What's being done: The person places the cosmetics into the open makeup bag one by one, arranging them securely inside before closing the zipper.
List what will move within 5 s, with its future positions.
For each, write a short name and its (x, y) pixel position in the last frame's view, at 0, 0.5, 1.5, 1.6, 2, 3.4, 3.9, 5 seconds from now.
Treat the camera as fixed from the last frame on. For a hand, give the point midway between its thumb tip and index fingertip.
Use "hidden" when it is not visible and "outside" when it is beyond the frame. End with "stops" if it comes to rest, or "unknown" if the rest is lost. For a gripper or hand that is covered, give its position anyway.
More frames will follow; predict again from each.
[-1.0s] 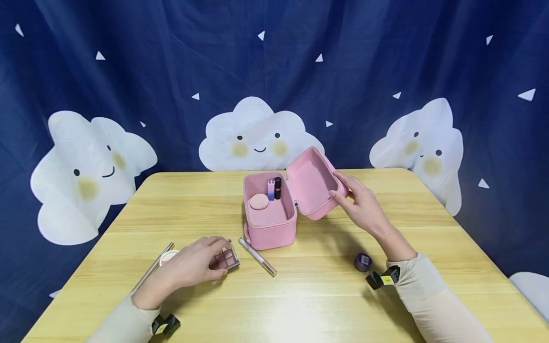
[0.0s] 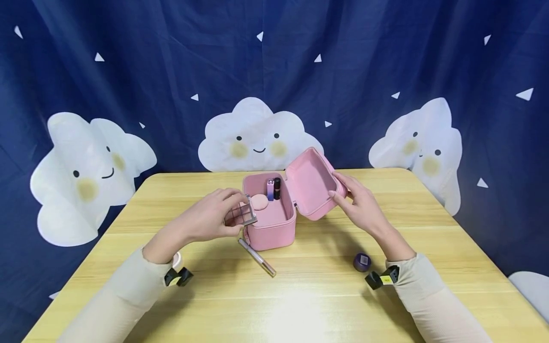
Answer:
square eyeshadow palette: (240, 213) (259, 202) (277, 202) (277, 203) (274, 211) (264, 218) stops
left hand: (242, 217) (260, 203) (273, 207) (274, 208) (272, 212) (270, 218) (271, 204) (259, 236)

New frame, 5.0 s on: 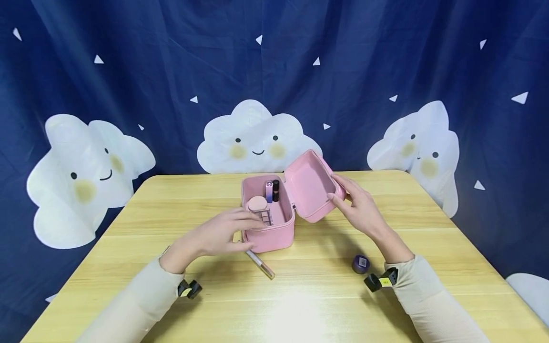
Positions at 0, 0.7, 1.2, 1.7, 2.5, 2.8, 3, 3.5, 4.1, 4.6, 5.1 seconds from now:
silver and beige concealer tube: (256, 260) (256, 260) (257, 261) (251, 267) (241, 249) (242, 238) (244, 229) (257, 211) (270, 203) (278, 207) (278, 213)
left hand: (258, 238) (257, 260) (254, 262) (246, 270) (239, 253) (238, 238) (240, 227) (251, 208) (267, 202) (275, 208) (278, 214)

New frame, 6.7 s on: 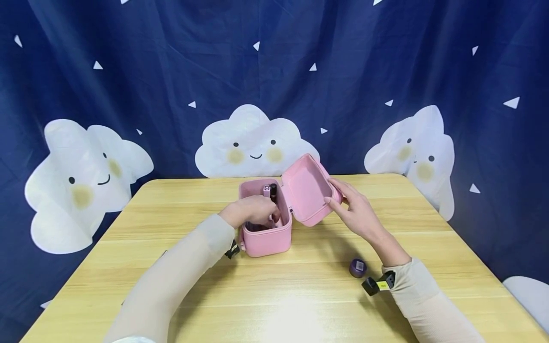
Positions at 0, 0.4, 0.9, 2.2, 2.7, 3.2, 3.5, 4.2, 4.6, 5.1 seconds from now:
left hand: (272, 227) (268, 216) (257, 212) (197, 227) (173, 244) (161, 252) (159, 257) (164, 265) (161, 268) (152, 273)

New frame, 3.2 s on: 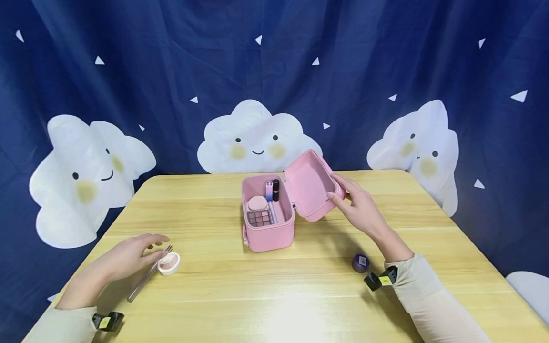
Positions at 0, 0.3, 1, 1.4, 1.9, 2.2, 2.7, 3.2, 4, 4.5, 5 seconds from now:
slim rose-gold makeup pencil: (150, 272) (150, 272) (150, 268) (150, 269) (152, 265) (151, 256) (163, 236) (183, 218) (229, 200) (258, 202) (270, 203)
left hand: (165, 247) (163, 253) (168, 260) (165, 263) (156, 268) (155, 257) (166, 237) (186, 223) (229, 205) (254, 202) (270, 204)

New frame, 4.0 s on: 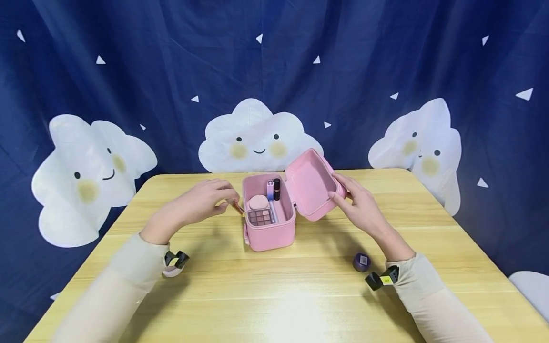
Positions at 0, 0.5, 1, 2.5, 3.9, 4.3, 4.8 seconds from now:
slim rose-gold makeup pencil: (230, 200) (258, 202) (271, 203) (279, 212) stops
left hand: (230, 205) (255, 202) (270, 204) (278, 218) (243, 211) (215, 222) (191, 244)

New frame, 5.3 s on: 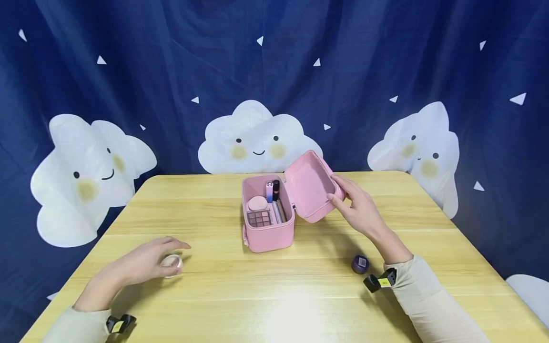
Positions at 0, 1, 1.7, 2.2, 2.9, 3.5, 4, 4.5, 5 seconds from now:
round white blush compact: (171, 265) (173, 258) (202, 228) (231, 217) (259, 211) (264, 217) (264, 221) hidden hidden
left hand: (184, 260) (177, 261) (206, 231) (235, 220) (264, 214) (267, 223) (262, 225) (262, 226) (264, 229)

